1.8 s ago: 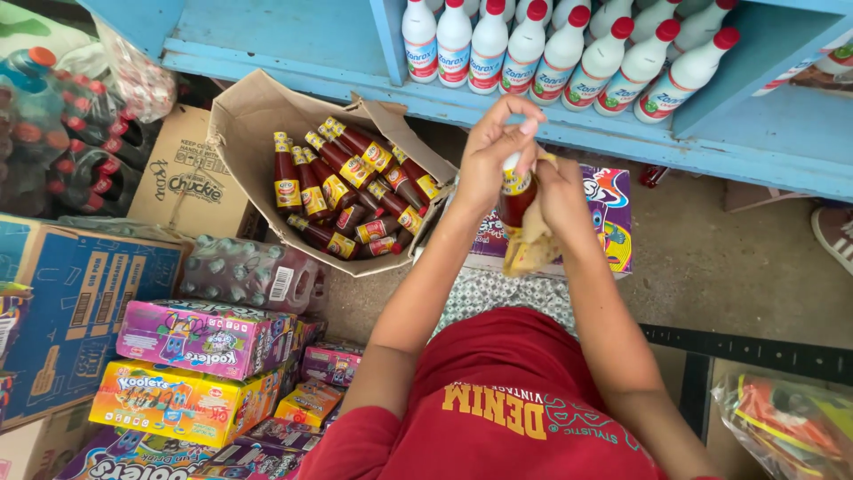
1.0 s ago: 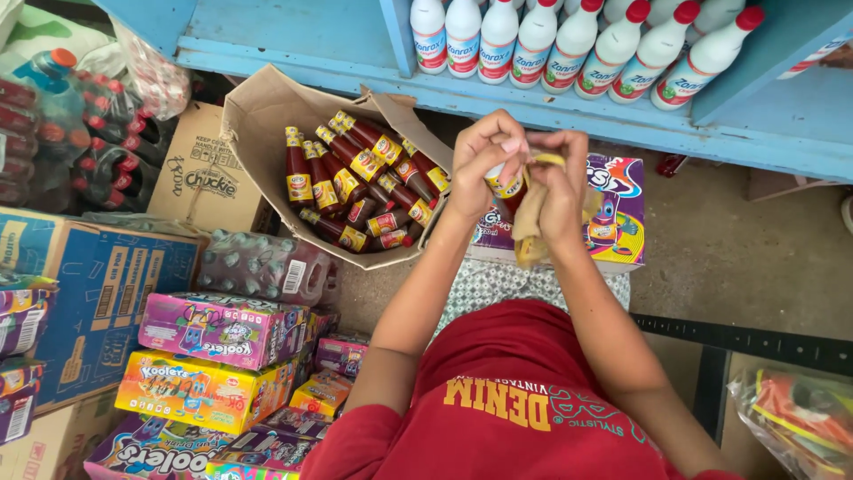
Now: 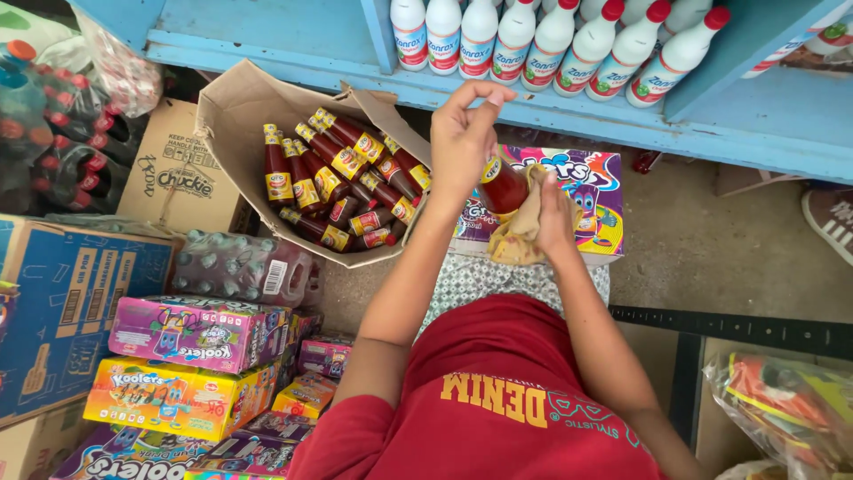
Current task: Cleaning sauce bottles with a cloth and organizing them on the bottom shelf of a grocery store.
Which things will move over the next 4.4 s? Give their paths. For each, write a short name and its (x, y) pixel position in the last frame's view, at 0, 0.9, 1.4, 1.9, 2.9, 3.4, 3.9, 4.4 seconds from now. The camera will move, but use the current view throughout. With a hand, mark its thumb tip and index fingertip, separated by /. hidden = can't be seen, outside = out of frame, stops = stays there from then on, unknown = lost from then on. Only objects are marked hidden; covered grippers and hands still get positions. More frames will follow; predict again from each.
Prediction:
red sauce bottle with yellow label: (501, 185) (513, 204) (521, 202) (523, 198) (519, 194) (518, 184) (531, 203) (520, 198)
tan cloth with yellow trim: (522, 229) (530, 241) (545, 242) (533, 228) (536, 238) (522, 227) (540, 241) (534, 243)
left hand: (495, 93)/(510, 99) (538, 167)/(549, 168) (511, 121)/(510, 115) (538, 145)/(551, 152) (500, 105)/(518, 115) (535, 126)/(545, 150) (536, 167)/(542, 184) (503, 138)/(490, 121)
right hand: (553, 175)/(533, 186) (532, 165)/(514, 170) (548, 182)/(540, 191) (542, 154)/(528, 163) (545, 172)/(542, 189) (535, 149)/(518, 153) (550, 174)/(546, 188) (543, 173)/(546, 190)

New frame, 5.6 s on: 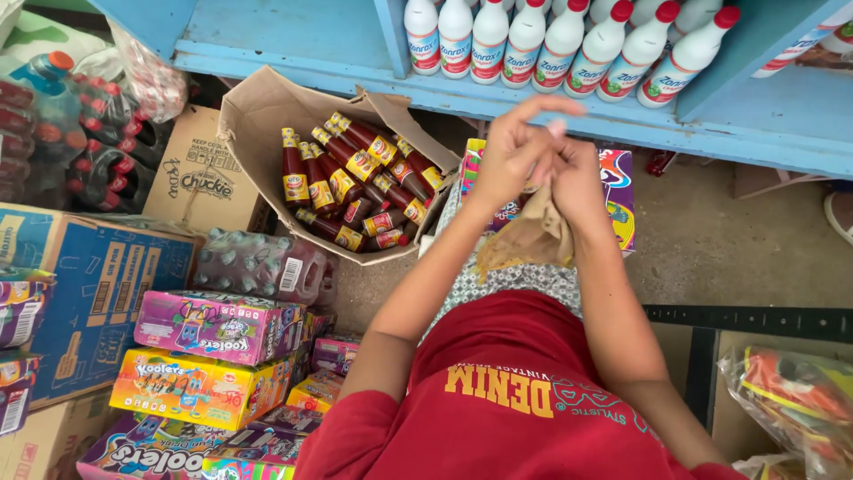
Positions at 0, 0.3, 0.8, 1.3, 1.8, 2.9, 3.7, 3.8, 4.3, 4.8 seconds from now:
red sauce bottle with yellow label: (536, 184) (536, 179) (532, 177) (538, 179) (531, 180) (529, 179) (533, 184) (532, 186) (512, 177) (506, 173)
tan cloth with yellow trim: (529, 236) (537, 228) (526, 235) (530, 237) (540, 231) (535, 238) (538, 233) (543, 231) (546, 213) (543, 211)
left hand: (568, 134)/(581, 128) (531, 119)/(516, 91) (556, 129)/(564, 145) (536, 81)/(564, 104) (545, 104)/(562, 130) (491, 113)/(489, 92) (526, 128)/(542, 131) (530, 135)/(548, 138) (492, 130)/(511, 134) (462, 128)/(478, 130)
right hand: (542, 152)/(534, 168) (550, 152)/(552, 174) (554, 150)/(546, 165) (574, 137)/(543, 154) (582, 112)/(536, 104) (598, 146)/(546, 157) (603, 139)/(554, 147) (598, 123)/(547, 135) (555, 123)/(545, 124) (554, 173)/(555, 150)

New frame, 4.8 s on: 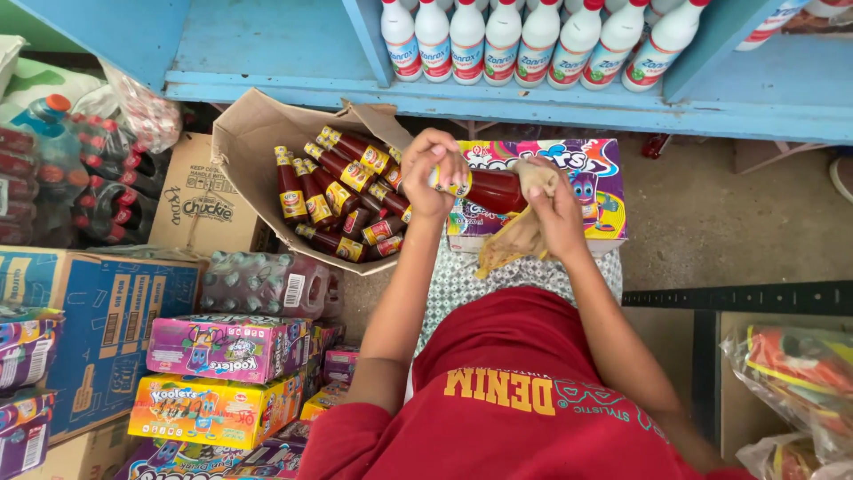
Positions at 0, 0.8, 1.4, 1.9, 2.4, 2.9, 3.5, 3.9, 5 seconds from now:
red sauce bottle with yellow label: (485, 188) (476, 214) (482, 237) (507, 229) (491, 231) (497, 233) (502, 204) (516, 195) (554, 205)
tan cloth with yellow trim: (525, 221) (504, 214) (490, 208) (529, 231) (505, 198) (482, 215) (528, 215) (528, 207) (579, 194)
left hand: (437, 149)/(453, 150) (429, 202)/(443, 199) (457, 224)/(474, 222) (468, 236)/(485, 235) (455, 229)/(473, 227) (450, 230)/(469, 230) (486, 153)/(514, 137) (490, 146)/(533, 94) (567, 215)/(579, 137)
right hand: (532, 184)/(531, 161) (512, 168)/(509, 164) (504, 200)/(499, 184) (550, 171)/(536, 176) (525, 181)/(518, 171) (485, 218)/(481, 202) (534, 192)/(530, 168) (506, 202)/(532, 158) (543, 191)/(576, 195)

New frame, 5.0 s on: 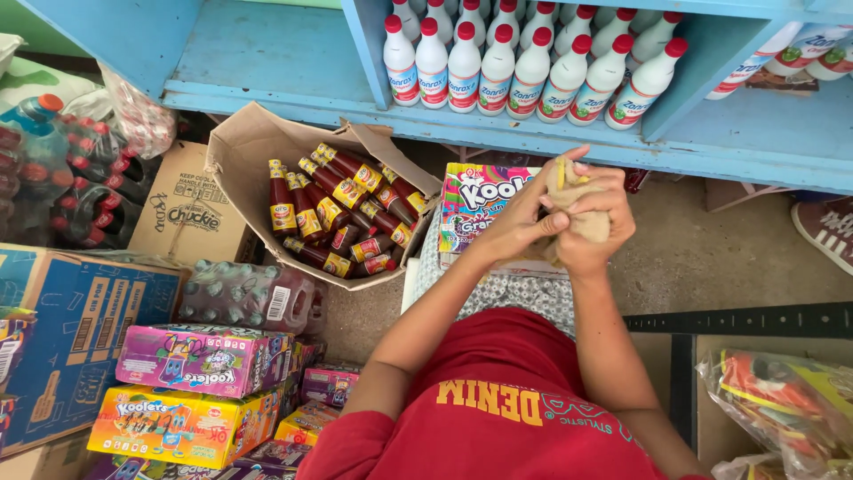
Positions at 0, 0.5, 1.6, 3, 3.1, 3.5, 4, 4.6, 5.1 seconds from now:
red sauce bottle with yellow label: (553, 213) (545, 189) (548, 197) (468, 203) (480, 214) (513, 234) (509, 251) (515, 252) (487, 242)
tan cloth with yellow trim: (577, 204) (566, 201) (574, 199) (525, 205) (541, 203) (579, 213) (537, 233) (563, 212) (545, 246)
left hand: (567, 221)/(579, 151) (530, 184)/(553, 147) (533, 187)/(554, 154) (421, 179)/(425, 188) (420, 190)/(425, 197) (443, 206)/(450, 209) (498, 272)/(488, 273) (542, 291)/(529, 293) (519, 228)/(506, 234)
right hand: (543, 199)/(575, 205) (542, 203)/(574, 171) (551, 195)/(580, 154) (521, 186)/(523, 173) (567, 176)/(540, 162) (618, 180)/(585, 178) (561, 204)/(535, 197) (556, 186)/(563, 190) (746, 468)/(673, 437)

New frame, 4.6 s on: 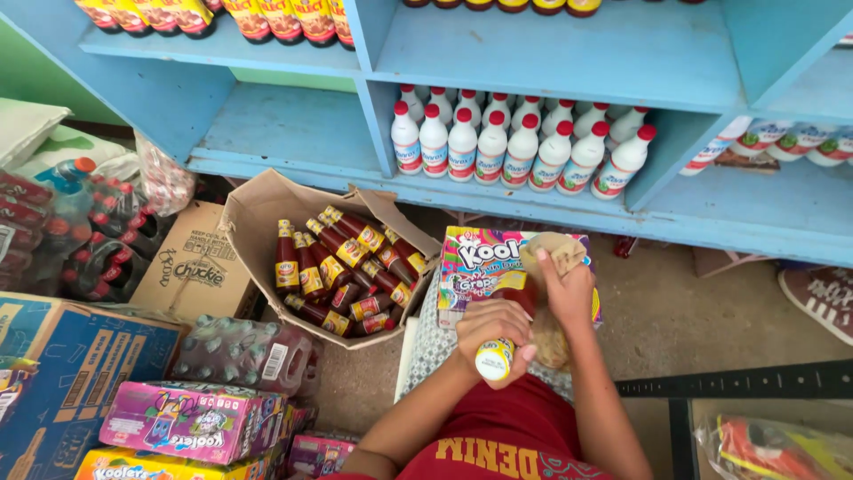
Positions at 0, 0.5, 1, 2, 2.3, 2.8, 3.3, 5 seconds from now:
red sauce bottle with yellow label: (508, 309) (482, 298) (483, 292) (486, 302) (484, 301) (473, 288) (486, 259) outside
tan cloth with yellow trim: (552, 273) (518, 300) stops
left hand: (532, 344)/(519, 345) (510, 286)/(498, 292) (512, 286)/(500, 288) (514, 291)/(502, 293) (511, 290)/(501, 293) (500, 278)/(490, 280) (513, 249)/(500, 231) unknown
right hand: (544, 250)/(551, 253) outside outside outside outside (620, 343)/(610, 300) (467, 296)/(500, 253) (613, 47)/(658, 12)

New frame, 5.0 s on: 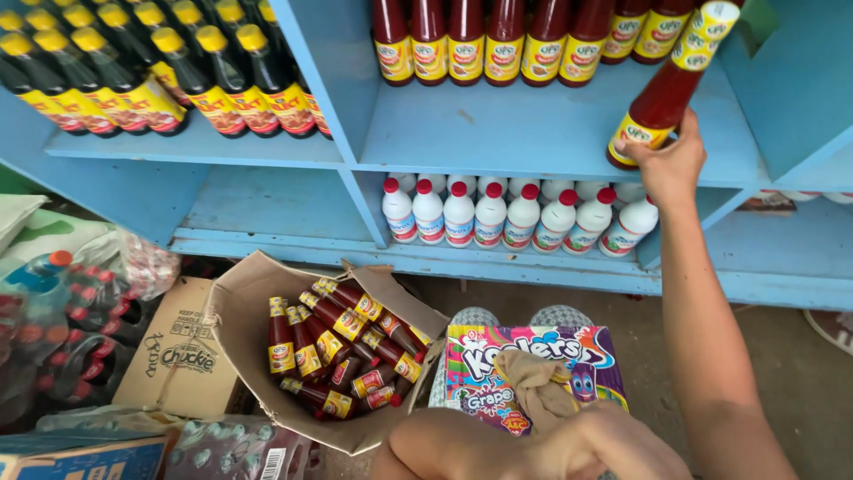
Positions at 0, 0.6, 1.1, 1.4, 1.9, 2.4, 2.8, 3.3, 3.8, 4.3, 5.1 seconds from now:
red sauce bottle with yellow label: (665, 96) (667, 74) (657, 49) (643, 53) (635, 45) (633, 50) (631, 51) (633, 48) (633, 47) hidden hidden
tan cloth with yellow trim: (536, 387) (536, 387) (536, 387) (536, 387) (536, 387) (536, 387) (536, 387) (536, 387) (536, 387) (536, 387) (524, 436)
right hand: (619, 142)/(665, 106) (630, 130)/(666, 94) (627, 101)/(663, 65) (621, 95)/(658, 58) (616, 87)/(655, 52) (606, 93)/(646, 55) (598, 97)/(644, 66) (599, 97)/(647, 64) (611, 120)/(668, 91) (547, 345)/(548, 327) (481, 412)/(483, 379)

